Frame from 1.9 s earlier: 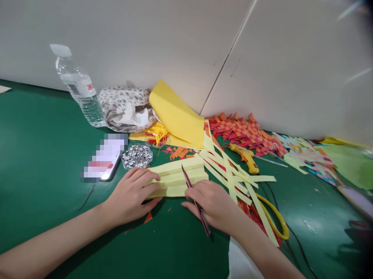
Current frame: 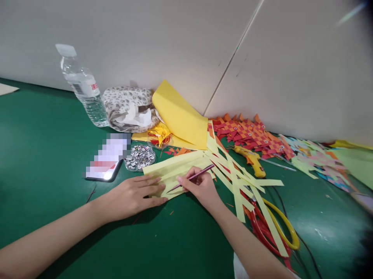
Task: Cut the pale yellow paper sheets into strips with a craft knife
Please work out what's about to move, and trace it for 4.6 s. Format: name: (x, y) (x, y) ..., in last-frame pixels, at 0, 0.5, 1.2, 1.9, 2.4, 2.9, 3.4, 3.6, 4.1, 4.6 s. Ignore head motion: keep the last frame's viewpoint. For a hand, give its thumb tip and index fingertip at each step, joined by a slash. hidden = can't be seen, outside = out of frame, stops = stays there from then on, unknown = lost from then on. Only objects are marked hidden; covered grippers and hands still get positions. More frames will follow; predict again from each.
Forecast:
pink craft knife: (192, 177) (190, 179) (191, 179) (201, 175) (207, 172) (195, 179) (191, 180) (193, 179) (198, 177) (183, 196)
left hand: (158, 203)/(171, 203) (159, 203)/(170, 203) (159, 203)/(171, 203) (158, 203)/(170, 204) (158, 203)/(170, 204) (158, 203)/(170, 204) (159, 204)/(169, 204) (158, 204)/(169, 204) (158, 203)/(170, 204) (161, 198)/(165, 195)
right hand: (179, 183)/(191, 185) (178, 186)/(189, 187) (179, 184)/(191, 187) (189, 179)/(201, 182) (197, 174)/(208, 179) (181, 185)/(193, 186) (178, 186)/(190, 188) (180, 186)/(192, 188) (185, 182)/(196, 185) (173, 201)/(173, 199)

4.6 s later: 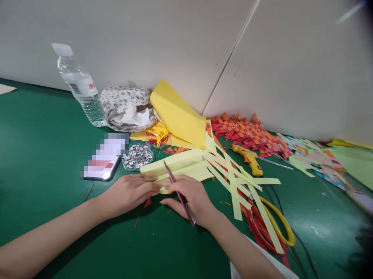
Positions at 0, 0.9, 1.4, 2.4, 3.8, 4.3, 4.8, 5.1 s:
pale yellow creased paper sheet: (174, 171) (174, 175) (174, 182) (175, 181) stops
pink craft knife: (180, 195) (188, 198) (195, 200) (189, 185) (187, 191) (185, 183) (198, 179) (203, 178)
left hand: (158, 196)/(163, 194) (155, 202)/(164, 196) (164, 212)/(164, 208) (158, 204)/(160, 205) (165, 201)/(161, 199) (168, 197)/(162, 199) stops
right hand: (170, 200)/(170, 198) (187, 198)/(182, 203) (186, 201)/(180, 196) (186, 183)/(193, 189) (184, 203)/(184, 207) (176, 193)/(183, 198) (189, 194)/(198, 192) (190, 194)/(200, 192)

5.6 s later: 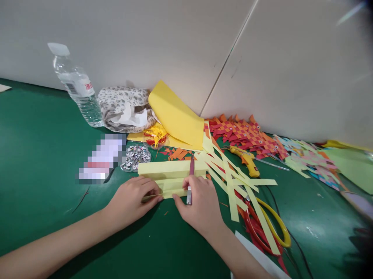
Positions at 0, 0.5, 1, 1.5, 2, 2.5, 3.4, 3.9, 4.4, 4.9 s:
pale yellow creased paper sheet: (173, 179) (173, 179) (173, 178) (174, 179) (173, 180) (175, 183) (178, 181) (177, 181) (179, 180) (177, 187)
pink craft knife: (191, 179) (192, 192) (163, 198) (180, 198) (193, 202) (202, 192) (199, 190) (212, 188) (254, 187) (215, 191)
left hand: (163, 198)/(159, 201) (160, 198)/(160, 199) (158, 198)/(157, 200) (159, 199)/(159, 200) (159, 199)/(160, 200) (154, 206)/(157, 203) (182, 201)/(176, 202) (183, 202)/(176, 202) (184, 200)/(175, 200) (165, 203)/(173, 202)
right hand: (180, 196)/(187, 193) (185, 203)/(183, 207) (170, 214)/(171, 221) (187, 212)/(187, 219) (198, 212)/(193, 217) (193, 201)/(200, 210) (190, 199)/(199, 206) (203, 203)/(212, 206) (235, 197)/(242, 200) (211, 185)/(203, 188)

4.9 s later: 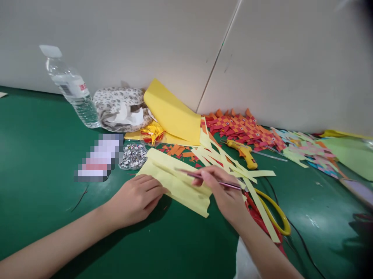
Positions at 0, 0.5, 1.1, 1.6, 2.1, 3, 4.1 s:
pale yellow creased paper sheet: (175, 181) (183, 195) (159, 209) (162, 203) stops
pink craft knife: (211, 181) (208, 184) (213, 172) (223, 167) (198, 177) (207, 177) (205, 178)
left hand: (164, 197)/(172, 196) (157, 185)/(164, 188) (159, 184)/(166, 174) (163, 182)/(169, 183) stops
right hand: (207, 175)/(199, 179) (204, 186)/(200, 182) (214, 171)/(213, 170) (225, 164)/(221, 168) (199, 175)/(201, 182) (207, 175)/(211, 181) (205, 175)/(208, 183)

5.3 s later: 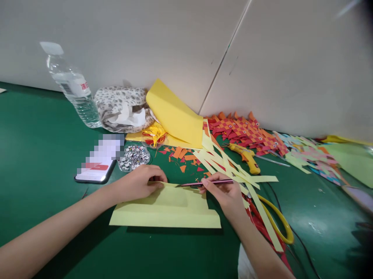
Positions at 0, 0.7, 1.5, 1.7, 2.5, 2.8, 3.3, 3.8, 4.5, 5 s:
pale yellow creased paper sheet: (166, 206) (171, 206) (188, 200) (188, 202) (187, 205) (187, 206) (189, 211) (186, 214) (186, 210) (185, 211)
pink craft knife: (206, 183) (209, 182) (214, 170) (212, 169) (205, 180) (206, 179) (210, 183) (205, 186) (202, 185) (215, 183)
left hand: (164, 186)/(168, 189) (146, 186)/(146, 194) (168, 185)/(163, 189) (169, 185)/(164, 188) (167, 185)/(166, 187) (169, 189)/(169, 189) stops
right hand: (207, 182)/(209, 188) (208, 182)/(212, 188) (217, 168)/(216, 173) (217, 166)/(219, 173) (206, 176)/(210, 184) (203, 177)/(210, 183) (206, 182)/(214, 188) (202, 183)/(209, 190) (199, 184)/(205, 189) (212, 179)/(219, 187)

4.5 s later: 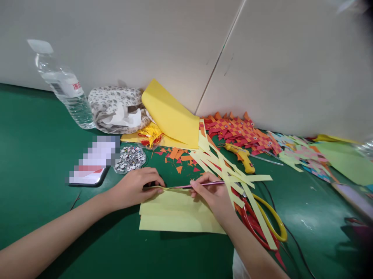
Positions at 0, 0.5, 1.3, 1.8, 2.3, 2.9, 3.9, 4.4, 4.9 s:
pink craft knife: (198, 185) (210, 183) (198, 186) (211, 184) (212, 186) (204, 186) (197, 188) (200, 188) (192, 187)
right hand: (195, 185)/(201, 190) (207, 180)/(214, 188) (194, 187)/(200, 192) (210, 181)/(216, 190) (208, 183)/(213, 191) (201, 185)/(208, 193) (194, 187)/(201, 195) (196, 186)/(203, 195) (189, 186)/(197, 194)

